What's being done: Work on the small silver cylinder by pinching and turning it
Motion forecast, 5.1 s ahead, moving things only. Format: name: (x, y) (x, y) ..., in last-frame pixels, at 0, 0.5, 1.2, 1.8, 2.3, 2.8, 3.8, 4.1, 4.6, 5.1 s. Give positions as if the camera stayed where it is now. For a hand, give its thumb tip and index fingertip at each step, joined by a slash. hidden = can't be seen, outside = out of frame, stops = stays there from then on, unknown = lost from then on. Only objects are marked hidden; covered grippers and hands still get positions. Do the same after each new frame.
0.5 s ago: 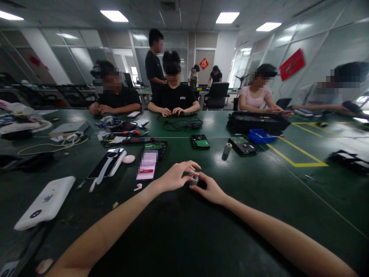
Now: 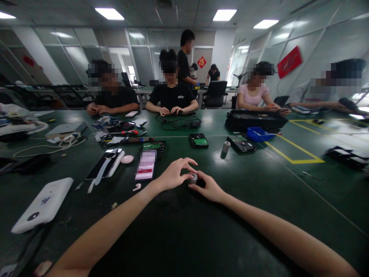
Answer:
left hand: (194, 176)/(197, 169) (194, 176)/(195, 173) (170, 175)/(171, 171) (177, 171)/(180, 169) (191, 175)/(198, 177) (192, 176)/(199, 177) (197, 189)/(196, 174) (198, 189)/(195, 174) (198, 189)/(195, 175) (198, 188)/(194, 177)
right hand: (191, 187)/(190, 177) (191, 187)/(190, 177) (191, 187)/(189, 176) (191, 187)/(189, 176) (191, 187)/(189, 177) (191, 187)/(189, 176) (197, 185)/(194, 176) (196, 179)/(191, 174) (194, 172)/(193, 173) (225, 177)/(224, 176)

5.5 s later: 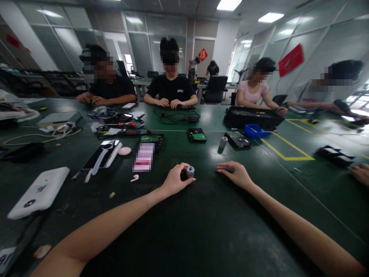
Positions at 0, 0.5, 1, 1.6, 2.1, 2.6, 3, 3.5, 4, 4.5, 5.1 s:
right hand: (219, 170)/(217, 166) (190, 169)/(191, 163) (192, 169)/(193, 166) (194, 171)/(191, 166) (192, 169)/(193, 165) (211, 163)/(218, 163) (221, 172)/(229, 174) (192, 167)/(200, 170) (194, 164)/(199, 163) (210, 164)/(217, 165) (216, 170)/(223, 173)

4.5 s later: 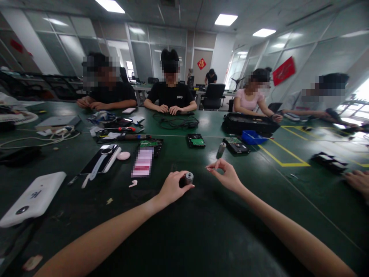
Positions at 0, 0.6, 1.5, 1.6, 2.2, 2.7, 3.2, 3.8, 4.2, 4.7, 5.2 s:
left hand: (193, 186)/(191, 175) (193, 187)/(191, 176) (193, 187)/(192, 176) (193, 187)/(192, 175) (193, 188)/(190, 175) (194, 190)/(193, 178) (194, 184)/(193, 169) (192, 178)/(194, 173) (194, 179)/(194, 170) (189, 169)/(185, 164) (170, 175)/(172, 168)
right hand: (209, 170)/(216, 171) (214, 176)/(222, 179) (192, 172)/(200, 171) (190, 175)/(197, 174) (217, 178)/(225, 182) (201, 174)/(209, 178) (194, 178)/(200, 180) (190, 188)/(196, 177) (189, 188)/(193, 177) (189, 188)/(189, 178) (189, 188)/(189, 177)

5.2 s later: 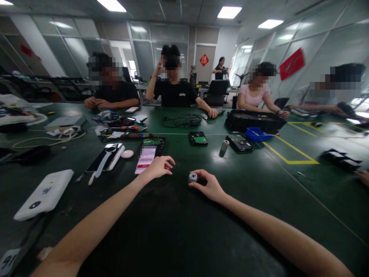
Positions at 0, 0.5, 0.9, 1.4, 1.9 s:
left hand: (172, 173)/(175, 166) (192, 172)/(194, 169) (195, 175)/(199, 172) (194, 175)/(198, 167) (197, 177)/(195, 170)

